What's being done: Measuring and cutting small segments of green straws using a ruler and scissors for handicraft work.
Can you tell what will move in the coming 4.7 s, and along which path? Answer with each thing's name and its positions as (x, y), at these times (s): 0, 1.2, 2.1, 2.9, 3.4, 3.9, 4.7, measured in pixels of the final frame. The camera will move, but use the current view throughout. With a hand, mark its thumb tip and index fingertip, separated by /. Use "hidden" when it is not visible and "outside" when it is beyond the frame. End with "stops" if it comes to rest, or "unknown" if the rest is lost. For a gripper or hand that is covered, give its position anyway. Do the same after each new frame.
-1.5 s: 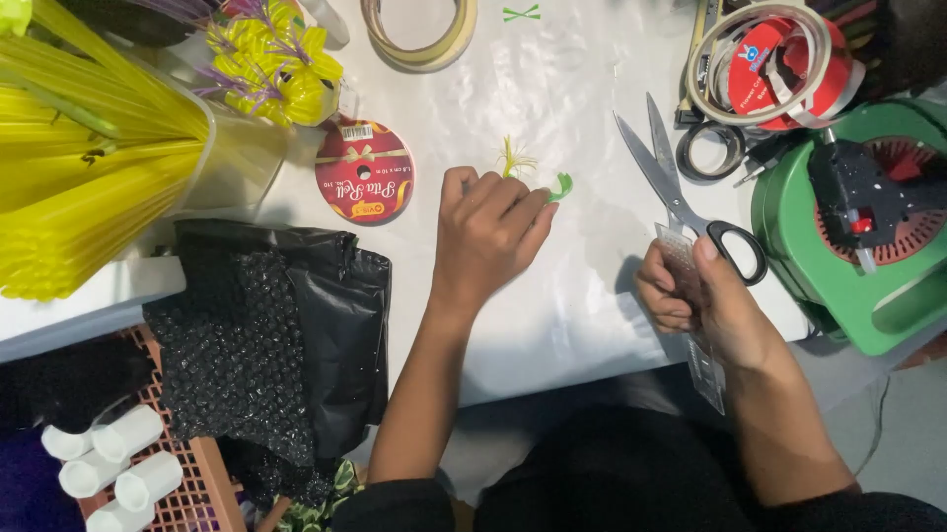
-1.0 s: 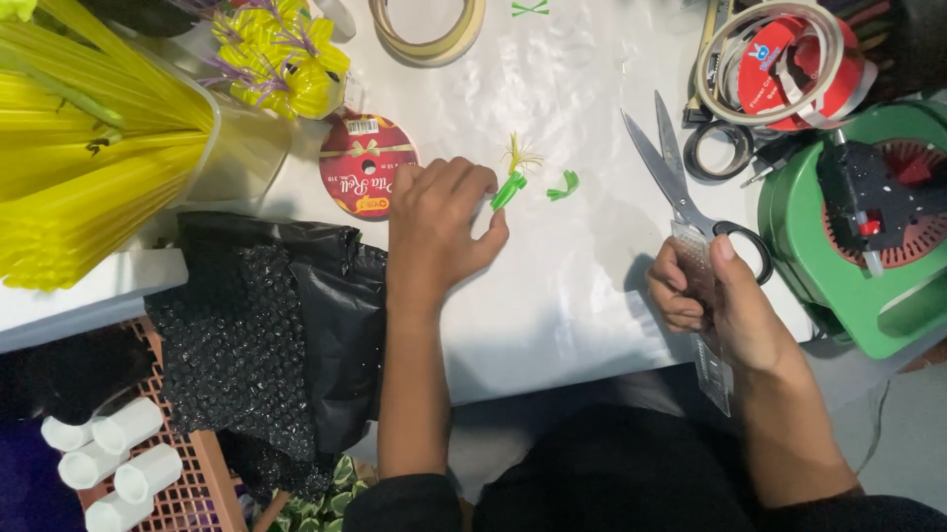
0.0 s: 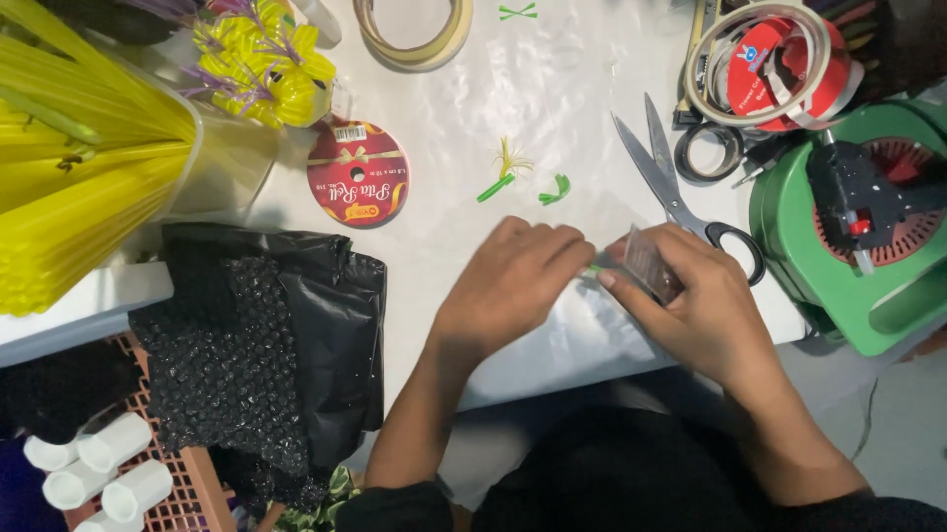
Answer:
clear plastic ruler: (648, 269) (684, 301) (677, 302) (654, 243) (636, 248) (638, 244) (647, 249)
fringed green straw piece: (595, 270) (612, 278) (616, 256) hidden hidden (633, 273) (642, 281)
left hand: (568, 266)/(585, 262) (595, 282)/(605, 245) (596, 261)/(617, 248) (622, 272)/(619, 272) (627, 268)/(628, 281) (624, 275)/(637, 268) (631, 283)/(646, 283)
right hand: (605, 279)/(615, 257) (634, 271)/(628, 270) (621, 257)/(612, 268) (643, 255)/(673, 261) (657, 252)/(644, 280) (669, 242)/(627, 285) (674, 245)/(656, 276)

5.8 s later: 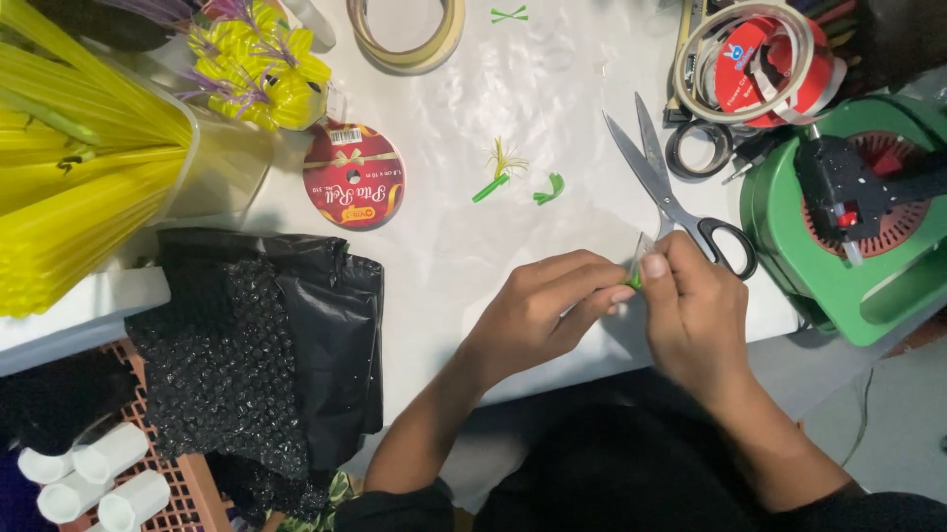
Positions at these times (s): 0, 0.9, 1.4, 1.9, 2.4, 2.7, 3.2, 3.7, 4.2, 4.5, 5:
clear plastic ruler: (642, 248) (635, 260) (636, 255) (624, 265) (716, 342) (641, 259) (616, 280) (665, 360) (627, 262) (676, 371) (642, 263)
fringed green straw piece: (635, 279) (635, 289) (647, 267) (630, 295) (629, 298) (634, 283) (632, 309) (646, 320) (649, 283) (636, 312) (628, 293)
left hand: (622, 291)/(639, 290) (621, 297)/(644, 300) (616, 289)/(630, 298) (619, 298)/(635, 301) (599, 302)/(602, 296) (609, 293)/(621, 295) (616, 308)/(634, 307) (611, 313)/(629, 315) (614, 297)/(625, 308) (617, 309)/(631, 312) (608, 299)/(619, 307)
right hand: (656, 251)/(647, 277) (645, 260)/(643, 298) (636, 259)/(650, 280) (642, 263)/(632, 308) (759, 240)/(722, 321) (628, 280)/(646, 278) (637, 271)/(631, 314) (672, 235)/(644, 337) (631, 273)/(647, 284) (629, 269)/(631, 340) (655, 283)/(646, 280)

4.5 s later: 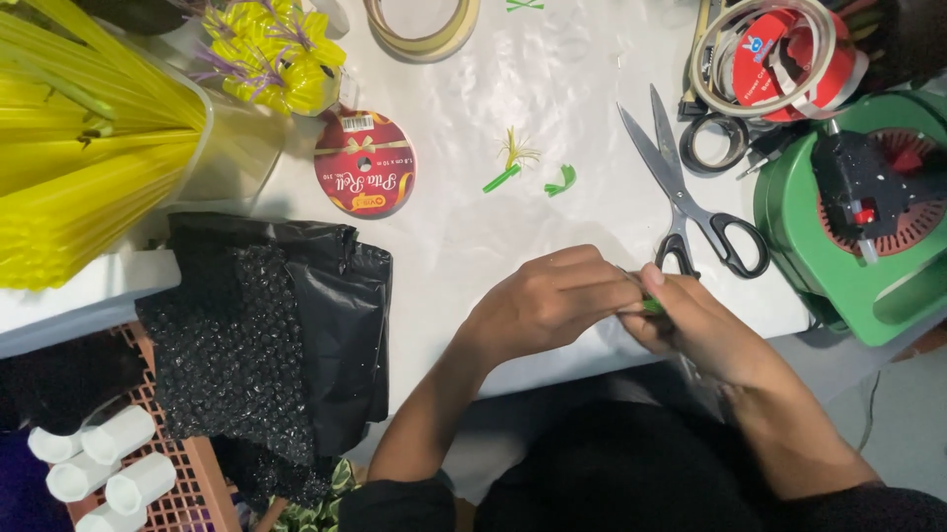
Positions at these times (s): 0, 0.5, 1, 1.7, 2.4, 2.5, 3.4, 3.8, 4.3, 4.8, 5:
clear plastic ruler: (690, 366) (657, 257) (688, 368) (619, 271) (631, 267) (625, 272) (621, 274) (681, 326) (620, 274) (637, 266) (630, 267)
fringed green straw piece: (651, 306) (646, 285) (644, 298) (651, 294) (658, 291) (651, 290) (641, 285) (641, 295) (643, 296) (644, 296) (637, 280)
left hand: (634, 302)/(648, 305) (626, 291)/(636, 299) (624, 292)/(634, 298) (622, 293)/(623, 302) (622, 298)/(616, 309) (618, 292)/(611, 303) (615, 297)/(619, 305) (614, 304)/(617, 299) (627, 299)/(630, 304) (623, 299)/(624, 302) (621, 292)/(624, 300)
right hand: (644, 263)/(643, 335) (672, 277)/(660, 276) (638, 267)/(639, 325) (634, 277)/(629, 312) (622, 286)/(648, 293) (624, 290)/(646, 303) (629, 285)/(641, 311) (710, 240)/(662, 310) (643, 277)/(630, 314) (681, 266)/(636, 274) (630, 282)/(646, 295)

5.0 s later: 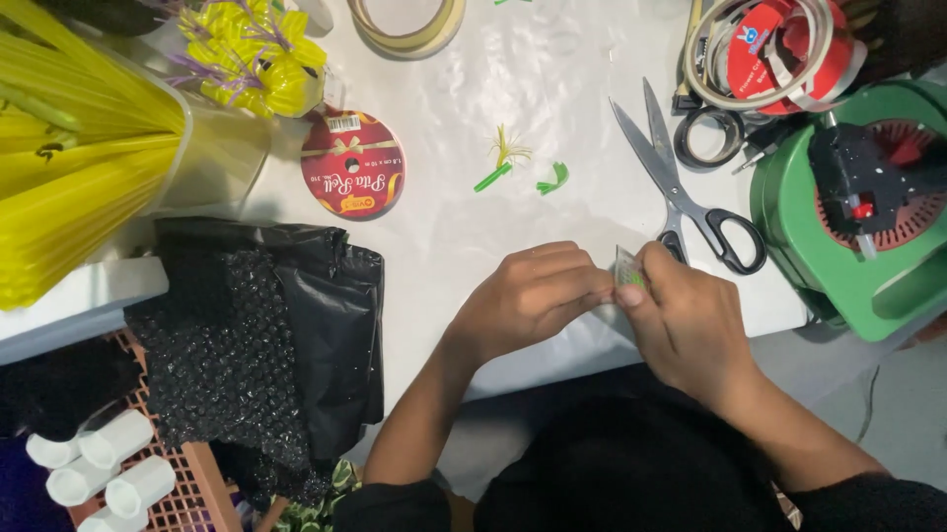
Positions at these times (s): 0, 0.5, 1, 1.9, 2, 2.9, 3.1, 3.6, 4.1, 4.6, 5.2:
clear plastic ruler: (626, 265) (687, 254) (618, 256) (629, 248) (629, 249) (692, 335) (651, 261) (612, 269) (625, 254) (662, 334) (617, 268)
fringed green straw piece: (632, 278) (634, 284) (623, 266) (647, 272) (652, 270) (639, 291) (638, 289) (636, 290) (635, 291) (632, 303) (650, 290)
left hand: (615, 292)/(618, 299) (602, 290)/(612, 285) (623, 286)/(634, 289) (616, 283)/(634, 285) (615, 283)/(634, 288) (608, 300)/(613, 300) (612, 295)/(629, 296) (625, 298)/(629, 312) (608, 295)/(621, 303) (616, 301)/(620, 314) (616, 297)/(616, 311)
right hand: (625, 280)/(643, 292) (749, 256)/(687, 285) (639, 262)/(626, 296) (617, 290)/(636, 281) (631, 265)/(636, 278) (720, 206)/(663, 292) (706, 273)/(645, 306) (638, 267)/(626, 317) (668, 284)/(620, 296) (652, 267)/(619, 328) (624, 281)/(629, 298)

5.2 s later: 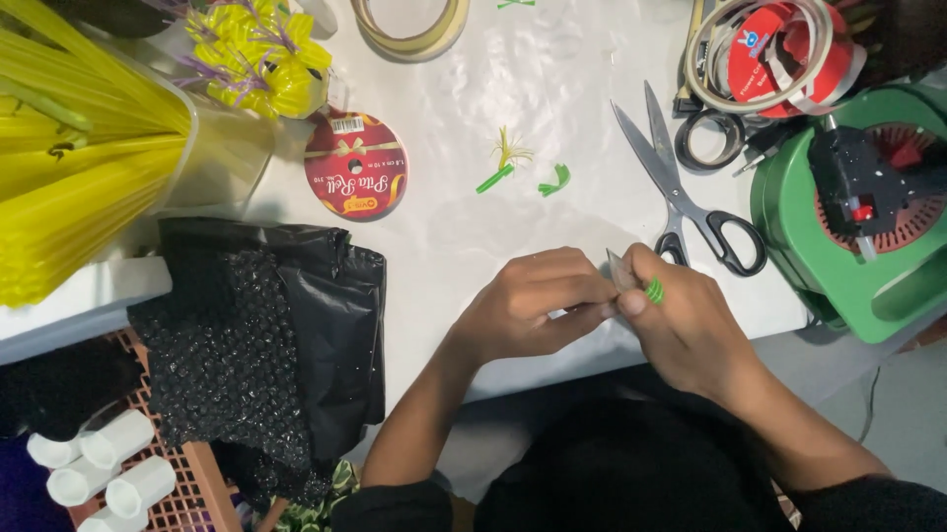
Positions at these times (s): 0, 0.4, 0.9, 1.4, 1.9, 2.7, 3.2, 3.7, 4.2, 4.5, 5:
clear plastic ruler: (620, 269) (719, 318) (742, 309) (720, 318) (725, 319) (735, 276) (705, 294) (709, 328) (650, 317) (609, 324) (602, 330)
fringed green straw piece: (653, 291) (633, 286) (581, 194) (570, 180) (560, 216) stops
fringed green straw piece: (496, 179) (496, 179) (496, 179) (496, 179) (496, 179) (615, 261) (609, 271) (612, 305) (603, 302) (578, 285) (581, 291)
left hand: (619, 298)/(619, 312) (607, 292)/(608, 296) (539, 195)/(538, 220) (547, 188)/(536, 206) (490, 192)/(479, 160) (590, 270)/(604, 247) (615, 276)/(604, 251) (623, 304)/(617, 287) (602, 290)/(611, 268) (583, 288)/(587, 259) (568, 288)/(580, 275)
right hand: (627, 282)/(632, 299) (802, 205)/(742, 285) (816, 234)/(740, 295) (767, 245)/(709, 302) (783, 242)/(714, 296) (675, 266)/(653, 251) (634, 283)/(626, 277) (636, 309)/(624, 310) (617, 306)/(612, 314) (593, 315)/(594, 300) (586, 317)/(584, 293)

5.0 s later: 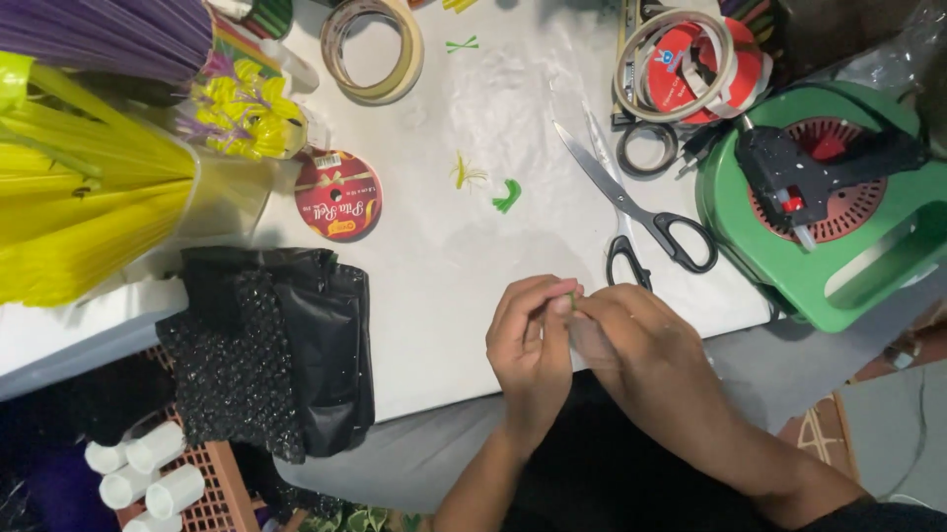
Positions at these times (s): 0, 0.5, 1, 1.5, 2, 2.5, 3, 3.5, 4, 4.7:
clear plastic ruler: (592, 340) (680, 262) (703, 257) (683, 285) (712, 294) (707, 284) (702, 292) (710, 307) (700, 293) (697, 297)
fringed green straw piece: (573, 299) (612, 268) (618, 258) (605, 279) (644, 283) (622, 278) (627, 281) (636, 293) (642, 293) (642, 318)
left hand: (561, 298)/(572, 287) (600, 273)/(594, 258) (614, 265)/(618, 250) (602, 281)/(611, 280) (625, 285)/(634, 287) (620, 278)/(624, 279) (623, 286)/(624, 293) (622, 303)/(624, 299) (623, 300)/(632, 303) (628, 327)/(635, 322)
right hand: (577, 327)/(576, 304) (607, 278)/(609, 271) (638, 251)/(634, 257) (642, 277)/(633, 274) (660, 287)/(653, 280) (647, 272)/(645, 282) (642, 276)/(638, 283) (654, 276)/(649, 300) (647, 263)/(647, 301) (645, 287)/(647, 323)

